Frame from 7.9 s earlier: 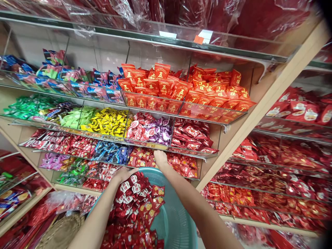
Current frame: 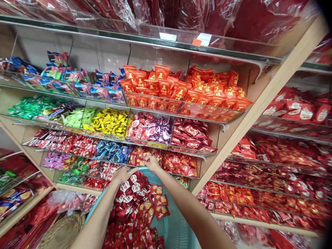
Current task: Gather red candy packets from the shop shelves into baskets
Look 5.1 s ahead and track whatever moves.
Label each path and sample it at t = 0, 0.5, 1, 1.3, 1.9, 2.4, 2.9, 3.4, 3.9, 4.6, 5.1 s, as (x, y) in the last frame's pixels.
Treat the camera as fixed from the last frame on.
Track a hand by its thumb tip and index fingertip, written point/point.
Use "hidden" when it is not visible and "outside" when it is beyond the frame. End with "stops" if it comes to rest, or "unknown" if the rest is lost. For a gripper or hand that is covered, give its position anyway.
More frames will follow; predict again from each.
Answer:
red candy packet: hidden hidden hidden (149, 157) (160, 179) (160, 181) (160, 186) (160, 186) hidden hidden hidden
left hand: (136, 170)/(130, 177) (138, 169)/(131, 176) (142, 169)/(136, 175) stops
right hand: (144, 162)/(145, 162) (148, 160)/(147, 163) (150, 157)/(148, 158) (151, 153)/(149, 155) (166, 177)/(166, 181) (167, 178)/(165, 183) (166, 183)/(166, 187) (167, 188)/(168, 192) (153, 160)/(153, 159) (151, 156)/(150, 158) (157, 164)/(158, 168)

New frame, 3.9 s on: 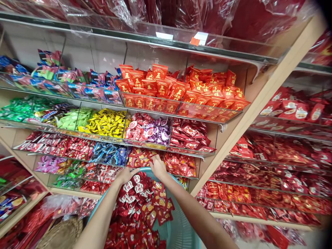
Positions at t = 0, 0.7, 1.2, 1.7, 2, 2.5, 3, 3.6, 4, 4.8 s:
red candy packet: hidden hidden (148, 174) (149, 212) (146, 219) hidden hidden hidden hidden hidden
red candy packet: hidden hidden hidden hidden hidden hidden hidden (156, 161) (155, 169) (157, 188)
right hand: (151, 162)/(151, 160) (149, 157)/(148, 160) (156, 166)/(157, 169) (155, 205)/(156, 201) (158, 205)/(157, 206) (158, 182)/(156, 184) (154, 163)/(153, 162) (159, 157)/(159, 159) (161, 165)/(163, 168) (160, 189)/(162, 189)

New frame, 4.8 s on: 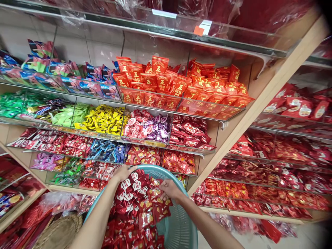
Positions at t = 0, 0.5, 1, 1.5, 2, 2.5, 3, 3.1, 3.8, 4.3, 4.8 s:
red candy packet: hidden hidden hidden hidden (150, 156) (152, 165) (149, 188) (151, 191) hidden hidden hidden
right hand: (159, 186)/(161, 186) (158, 168)/(158, 170) (149, 159)/(150, 155) (148, 161)/(148, 163) (151, 151)/(150, 153) (152, 159)/(152, 162) (146, 193)/(146, 181) (152, 203)/(147, 184) (158, 186)/(145, 179) (151, 172)/(147, 165) (149, 158)/(150, 149)

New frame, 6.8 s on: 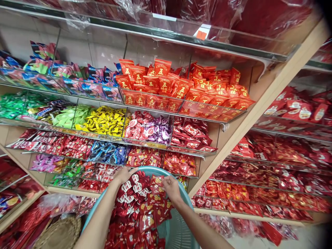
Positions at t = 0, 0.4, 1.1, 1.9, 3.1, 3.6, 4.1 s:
red candy packet: hidden hidden hidden hidden (151, 182) (152, 199) (152, 204)
right hand: (162, 178)/(163, 181) (164, 168)/(162, 168) (152, 160)/(151, 161) (157, 157)/(156, 159) (161, 183)/(162, 184) (158, 198)/(163, 199) (150, 205)/(156, 209)

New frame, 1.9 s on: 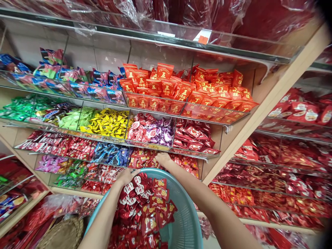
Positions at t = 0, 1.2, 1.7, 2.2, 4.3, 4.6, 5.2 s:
red candy packet: hidden (154, 183) (155, 201) (154, 207) hidden hidden hidden
red candy packet: hidden hidden hidden hidden (148, 159) (150, 173) (153, 203)
right hand: (159, 158)/(158, 160) (164, 184)/(164, 186) (161, 200)/(165, 201) (152, 207)/(158, 212) (148, 159)/(149, 156) (149, 174)/(148, 171) (153, 202)/(152, 200)

